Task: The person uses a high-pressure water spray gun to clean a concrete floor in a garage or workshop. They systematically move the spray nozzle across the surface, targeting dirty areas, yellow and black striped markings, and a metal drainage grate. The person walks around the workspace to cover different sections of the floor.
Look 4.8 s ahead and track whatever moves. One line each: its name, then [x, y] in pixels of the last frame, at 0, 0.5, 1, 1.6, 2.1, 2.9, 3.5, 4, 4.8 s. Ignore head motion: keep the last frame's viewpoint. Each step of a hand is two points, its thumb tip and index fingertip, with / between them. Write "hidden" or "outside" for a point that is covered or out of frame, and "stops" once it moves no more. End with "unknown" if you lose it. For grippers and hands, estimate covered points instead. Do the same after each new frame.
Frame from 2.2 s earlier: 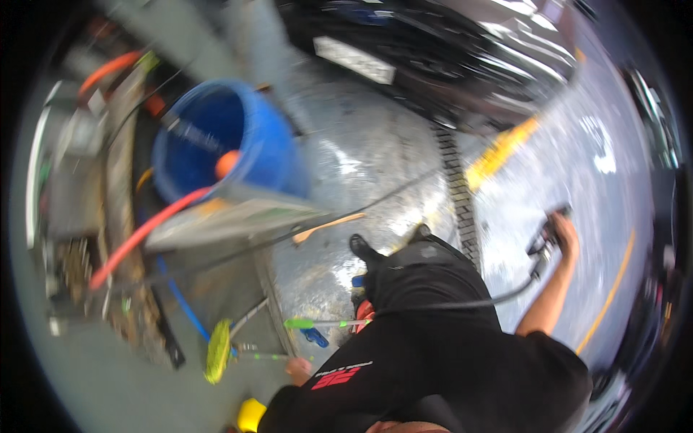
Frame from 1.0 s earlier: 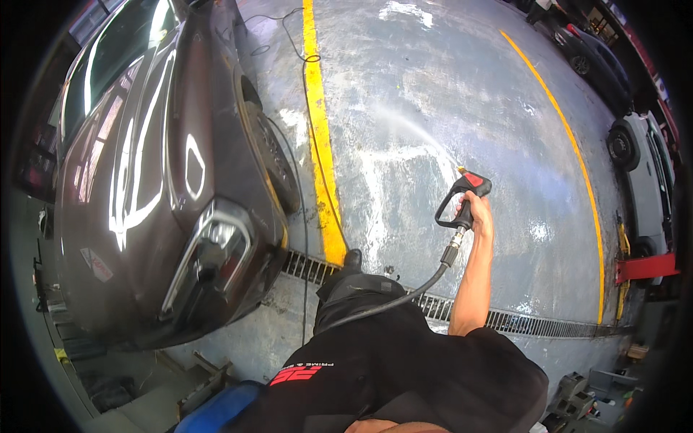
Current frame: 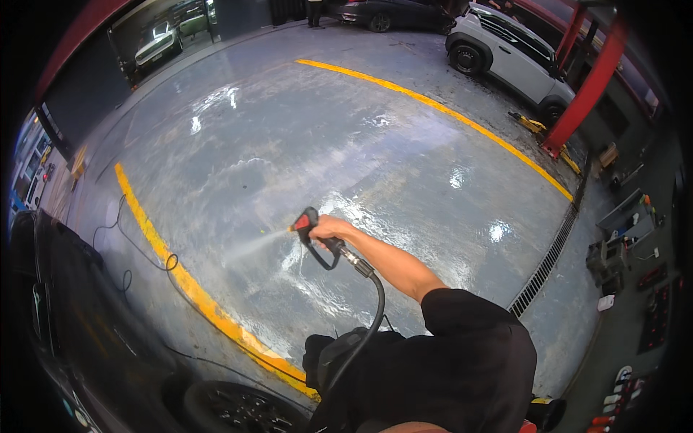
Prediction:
black and red spray gun: [314, 232] [234, 180] [186, 177] [160, 143] [154, 134] [125, 127] [118, 125] [109, 132] [106, 128]
black pressure hose: [368, 336] [283, 290] [243, 256] [180, 207] [131, 172] [101, 160] [93, 145] [88, 146] [84, 138]
left hand: [295, 362]/[297, 361] [247, 351]/[253, 350] [180, 299]/[180, 307] [133, 227]/[133, 231] [115, 186]/[114, 189] [94, 169]/[94, 173] [89, 153]/[88, 156] [85, 151]/[84, 155] [80, 142]/[80, 146]
right hand: [313, 238]/[316, 240] [240, 183]/[241, 179] [191, 181]/[193, 181] [163, 145]/[165, 144] [153, 135]/[157, 133] [125, 128]/[127, 126] [118, 126]/[119, 125] [110, 132]/[110, 131] [105, 130]/[107, 129]

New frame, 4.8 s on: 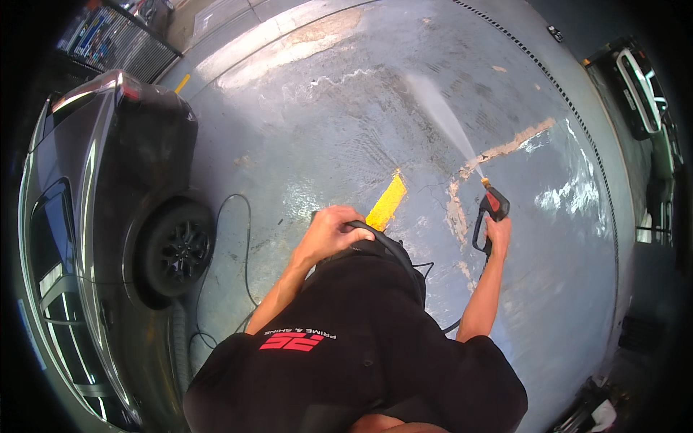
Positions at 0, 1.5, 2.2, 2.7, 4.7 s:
black and red spray gun: [493, 212] [436, 15] outside outside outside
black pressure hose: [398, 254] outside outside outside outside
left hand: [373, 237]/[363, 223] outside outside outside outside
right hand: [486, 218]/[490, 220] [438, 17]/[439, 18] outside outside outside

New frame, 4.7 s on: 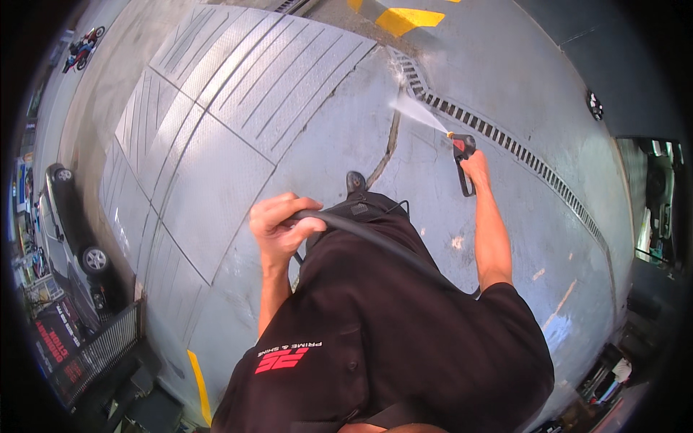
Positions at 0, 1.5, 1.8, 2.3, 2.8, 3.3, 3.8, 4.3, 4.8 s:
black and red spray gun: [463, 155] [428, 29] [403, 16] [378, 7] [374, 8] [348, 4] [350, 3] [333, 0] outside
black pressure hose: [388, 245] outside outside outside outside outside outside outside outside
left hand: [331, 226]/[312, 206] outside outside outside outside outside outside outside outside
right hand: [467, 162]/[468, 159] [431, 32]/[434, 35] [407, 18]/[410, 20] [381, 7]/[385, 10] [377, 8]/[381, 9] [351, 5]/[353, 6] [352, 4]/[355, 5] [335, 1]/[338, 2] outside

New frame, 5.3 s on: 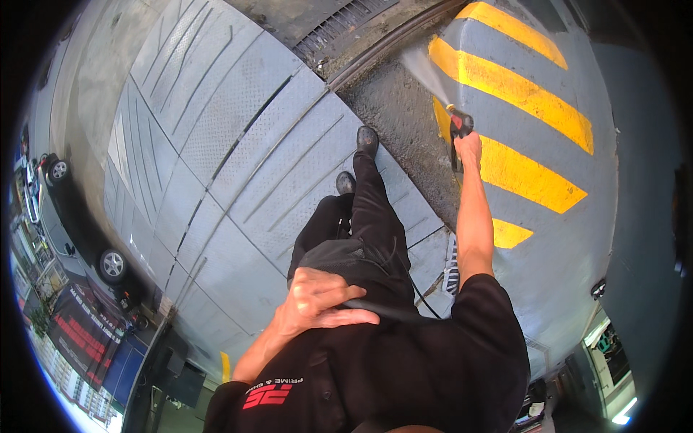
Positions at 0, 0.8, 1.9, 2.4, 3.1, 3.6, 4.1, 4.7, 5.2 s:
black and red spray gun: [460, 130] [440, 131] [343, 86] [312, 96] [298, 103] [277, 94] [266, 78] [271, 66] [267, 52]
black pressure hose: [392, 312] [376, 247] [120, 250] [132, 245] [161, 251] [149, 247] [127, 218] [101, 145] [98, 108]
left hand: [373, 319]/[359, 291] [352, 251]/[333, 219] unknown
right hand: [457, 139]/[464, 135] [439, 140]/[443, 141] [329, 87]/[332, 90] [299, 97]/[300, 99] [286, 110]/[286, 112] [266, 99]/[266, 102] [254, 79]/[254, 84] [260, 65]/[259, 69] [258, 50]/[257, 53]

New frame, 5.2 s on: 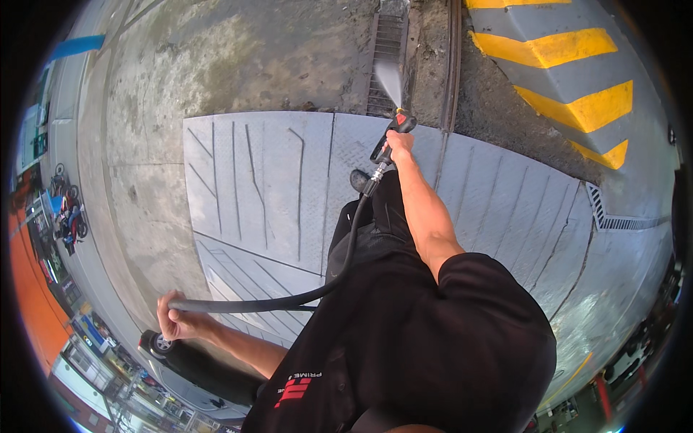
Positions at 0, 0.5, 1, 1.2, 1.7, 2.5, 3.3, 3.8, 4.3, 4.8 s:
black and red spray gun: [398, 129] [404, 122] [399, 111] [391, 109] [395, 103] [412, 76] [419, 65] [418, 67] [426, 63] [415, 69]
black pressure hose: [287, 302] [276, 204] [302, 179] [299, 152] [298, 149] [311, 130] [315, 125] [316, 126] [315, 122] [313, 130]
left hand: [171, 313]/[172, 292] [181, 177]/[202, 182] [306, 125]/[304, 130] [375, 143]/[362, 124] [389, 134]/[377, 120] [412, 102]/[394, 93] [422, 91]/[400, 83] [421, 98]/[399, 86] [425, 87]/[406, 80] [415, 97]/[395, 88]
right hand: [387, 132]/[388, 135] [393, 131]/[393, 132] [388, 117]/[388, 121] [383, 116]/[383, 119] [385, 110]/[387, 113] [402, 87]/[404, 89] [409, 76]/[411, 75] [408, 79]/[410, 80] [415, 72]/[418, 74] [404, 78]/[406, 77]

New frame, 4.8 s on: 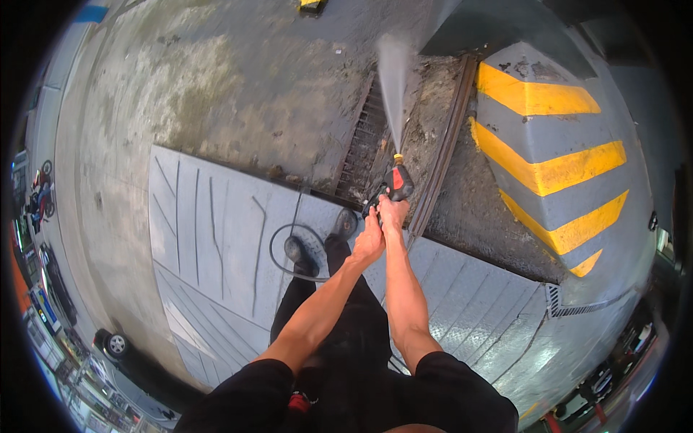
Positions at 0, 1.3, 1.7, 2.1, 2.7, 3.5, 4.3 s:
black and red spray gun: [396, 185] [302, 277] [311, 266] [301, 273] [291, 246] [336, 191] [283, 176]
black pressure hose: [272, 249] [241, 313] [235, 309] [238, 311] [241, 312] [247, 271] [231, 271]
left hand: [387, 227]/[368, 207] [296, 312]/[283, 294] [303, 304]/[291, 284] [300, 310]/[284, 294] [301, 286]/[283, 277] [335, 242]/[312, 222] [294, 233]/[277, 207]
right hand: [381, 193]/[384, 190] [290, 279]/[294, 285] [303, 265]/[303, 275] [295, 276]/[295, 284] [288, 256]/[292, 264] [325, 201]/[330, 205] [276, 191]/[291, 188]

